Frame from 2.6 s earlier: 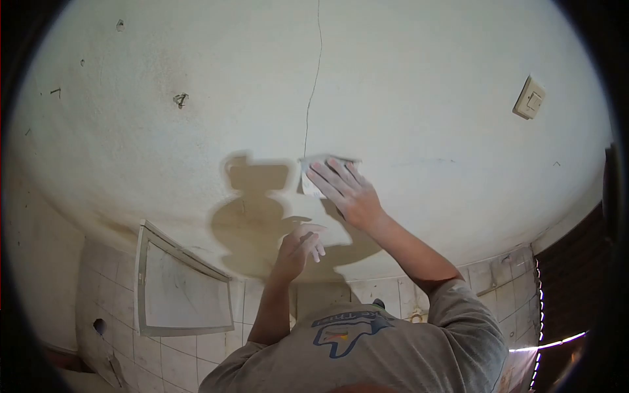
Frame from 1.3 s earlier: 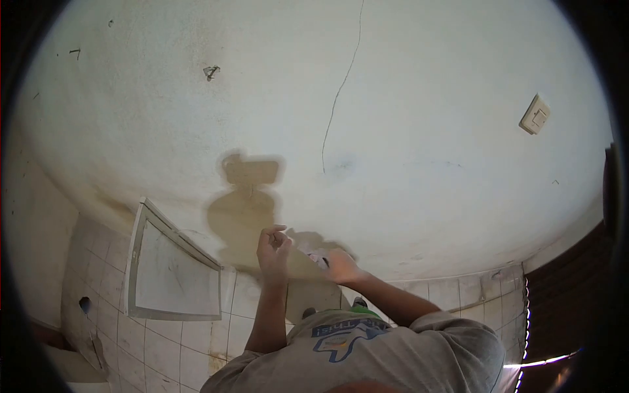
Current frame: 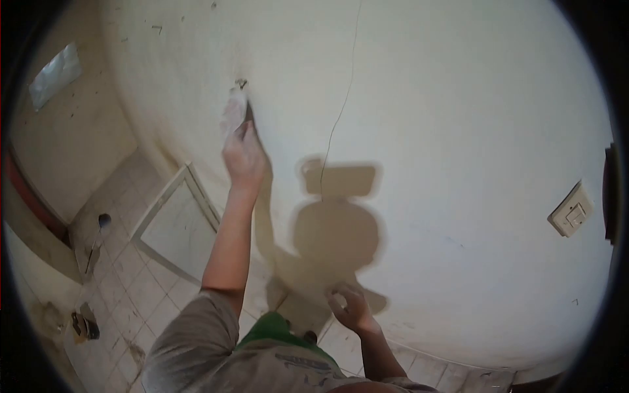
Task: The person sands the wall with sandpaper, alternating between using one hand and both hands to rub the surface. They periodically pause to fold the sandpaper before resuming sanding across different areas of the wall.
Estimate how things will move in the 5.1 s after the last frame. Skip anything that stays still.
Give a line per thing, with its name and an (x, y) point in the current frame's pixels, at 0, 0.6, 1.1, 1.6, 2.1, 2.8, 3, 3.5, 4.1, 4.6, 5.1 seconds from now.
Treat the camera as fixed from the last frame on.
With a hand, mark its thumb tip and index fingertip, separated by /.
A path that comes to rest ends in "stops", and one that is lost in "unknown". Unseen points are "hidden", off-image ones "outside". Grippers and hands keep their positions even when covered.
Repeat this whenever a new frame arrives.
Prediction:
folded sheet of sandpaper: (234, 110) (247, 111) (210, 96) (192, 108) (238, 174) (241, 167) (237, 105) (224, 151) (234, 135) (276, 175) (195, 85)
left hand: (250, 130)/(241, 109) (261, 135)/(253, 106) (219, 113)/(213, 91) (196, 120)/(201, 117) (241, 186)/(239, 168) (249, 185)/(245, 167) (251, 130)/(248, 102) (236, 157)/(228, 141) (243, 149)/(240, 128) (283, 191)/(282, 167) (201, 88)/(203, 80)
right hand: (329, 297)/(330, 292) (306, 282)/(301, 287) (280, 253)/(275, 256) (250, 234)/(250, 236) (246, 253)/(250, 252) (284, 288)/(298, 265) (279, 287)/(305, 260) (290, 277)/(311, 255) (297, 280)/(302, 266) (322, 275)/(324, 274) (385, 272)/(385, 264)

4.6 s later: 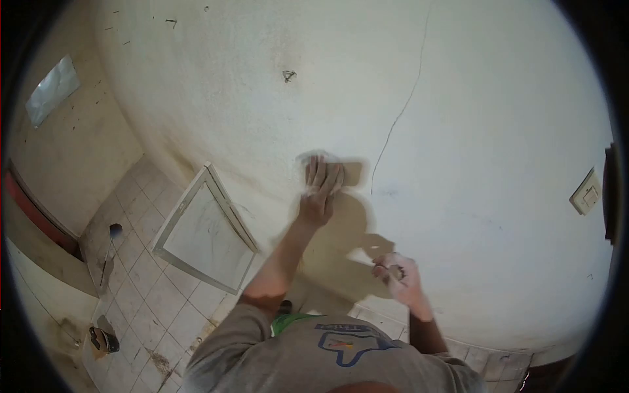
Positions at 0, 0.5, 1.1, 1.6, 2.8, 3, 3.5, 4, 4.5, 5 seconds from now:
folded sheet of sandpaper: (322, 170) (225, 79) (244, 74) (234, 78) (232, 124) (223, 118) (219, 115) (260, 146) (239, 105) (214, 98)
left hand: (330, 186)/(328, 161) (234, 81)/(232, 74) (254, 97)/(253, 83) (241, 99)/(239, 81) (239, 137)/(241, 123) (231, 132)/(231, 117) (225, 130)/(226, 115) (260, 145)/(265, 128) (248, 118)/(245, 104) (233, 121)/(224, 110)
right hand: (379, 266)/(379, 265) (439, 256)/(437, 249) (400, 204)/(400, 201) (260, 161)/(261, 161) (193, 189)/(164, 175) (183, 178)/(156, 167) (178, 173)/(138, 154) (243, 204)/(200, 171) (295, 233)/(292, 225) (299, 210)/(285, 217)

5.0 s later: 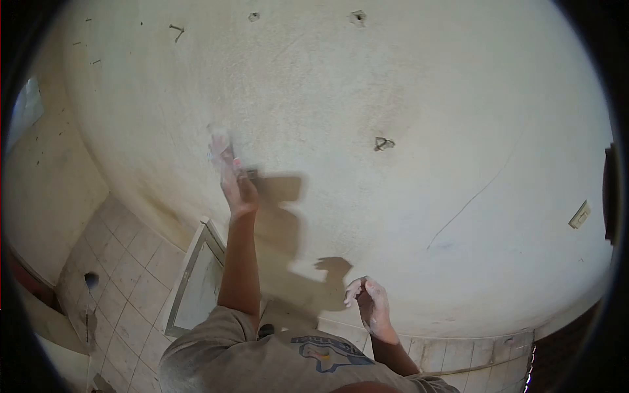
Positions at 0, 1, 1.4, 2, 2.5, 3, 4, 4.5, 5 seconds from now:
folded sheet of sandpaper: (220, 143) (278, 169) (339, 200) (295, 206) (283, 164) (301, 141) (256, 151) (264, 178) (219, 146)
left hand: (248, 174)/(234, 159) (278, 194)/(278, 175) (342, 223)/(339, 196) (302, 215)/(290, 200) (282, 187)/(287, 163) (308, 167)/(308, 134) (262, 172)/(248, 146) (278, 197)/(272, 178) (227, 162)/(220, 139)
right hand: (371, 282)/(349, 289) (357, 289)/(352, 291) (387, 304)/(382, 306) (383, 294)/(378, 298) (356, 279)/(352, 282) (365, 286)/(359, 288) (388, 302)/(388, 303) (386, 304)/(383, 305) (339, 292)/(336, 295)

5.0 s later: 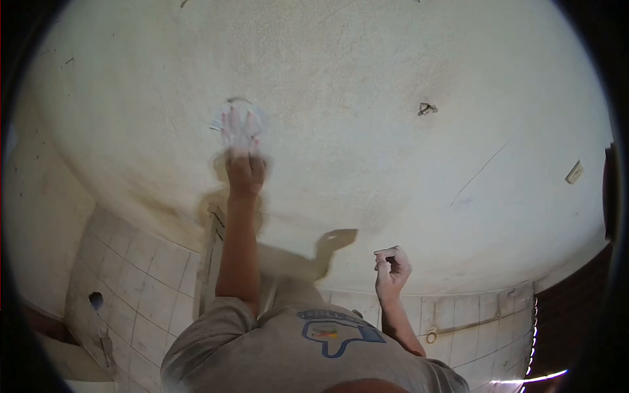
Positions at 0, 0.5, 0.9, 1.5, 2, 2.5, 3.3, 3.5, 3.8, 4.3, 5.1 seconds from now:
folded sheet of sandpaper: (238, 119) (279, 156) (269, 93) (312, 138) (271, 109) (243, 69) (369, 184) (353, 108) (375, 188) (341, 62) (289, 131)
left hand: (249, 136)/(239, 110) (285, 169)/(282, 143) (292, 110)/(275, 83) (330, 156)/(311, 129) (292, 160)/(282, 132) (266, 100)/(263, 70) (368, 199)/(379, 178) (368, 146)/(366, 122) (385, 207)/(382, 187) (362, 91)/(342, 57) (295, 146)/(298, 121)
right hand: (380, 255)/(378, 258) (364, 261)/(366, 246) (398, 247)/(395, 237) (414, 266)/(411, 264) (391, 271)/(393, 263) (350, 234)/(354, 231) (402, 263)/(403, 258) (425, 257)/(427, 251) (426, 262)/(425, 259) (409, 252)/(407, 248) (337, 260)/(335, 259)

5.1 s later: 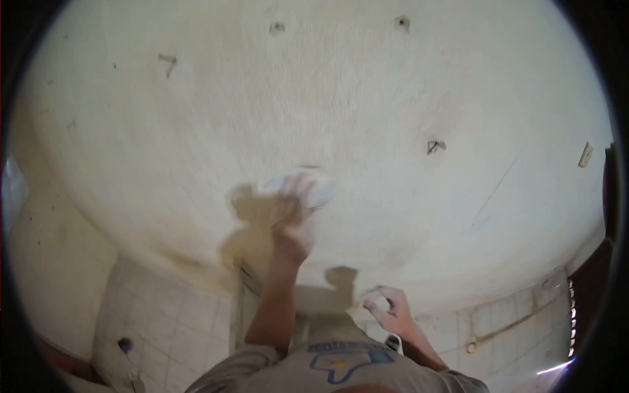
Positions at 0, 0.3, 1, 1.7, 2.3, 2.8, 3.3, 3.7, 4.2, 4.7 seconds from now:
folded sheet of sandpaper: (305, 188) (253, 118) (370, 185) (391, 246) (381, 285) (371, 185) hidden hidden hidden (315, 174)
left hand: (313, 202)/(312, 176) (290, 173)/(283, 150) (396, 224)/(386, 203) (401, 253)/(395, 237) (369, 294)/(372, 289) (281, 281)/(282, 283) (286, 288)/(288, 285) (268, 247)/(271, 240) (271, 231)/(275, 228) (223, 221)/(240, 222)
right hand: (368, 301)/(366, 301) (369, 286)/(367, 286) (439, 290)/(437, 290) (445, 286)/(443, 286) (392, 299)/(374, 285) (364, 214)/(353, 176) (336, 203)/(330, 165) (333, 179)/(324, 137) (344, 184)/(336, 150) (303, 187)/(301, 153)

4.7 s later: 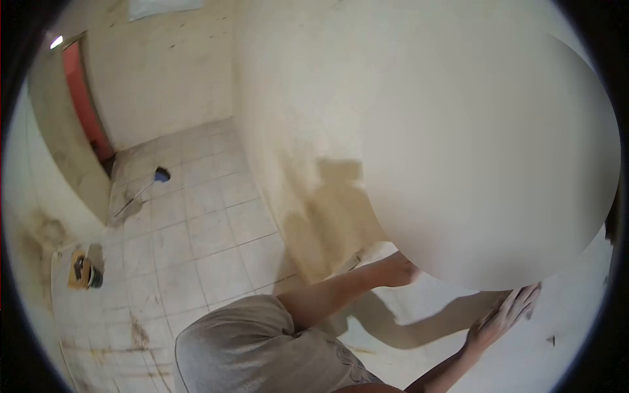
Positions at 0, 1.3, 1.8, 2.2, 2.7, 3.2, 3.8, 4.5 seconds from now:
folded sheet of sandpaper: (521, 300) (568, 281) (583, 263) hidden (502, 281) (492, 264) outside outside
left hand: (438, 255)/(441, 264) (475, 256)/(472, 277) (424, 222)/(444, 249) (417, 226)/(434, 258) (396, 216)/(403, 256) (391, 233)/(405, 254) outside outside
right hand: (506, 297)/(528, 276) (542, 293)/(568, 273) (557, 277)/(579, 250) (579, 261)/(602, 229) (482, 288)/(502, 271) (470, 279)/(485, 257) outside outside

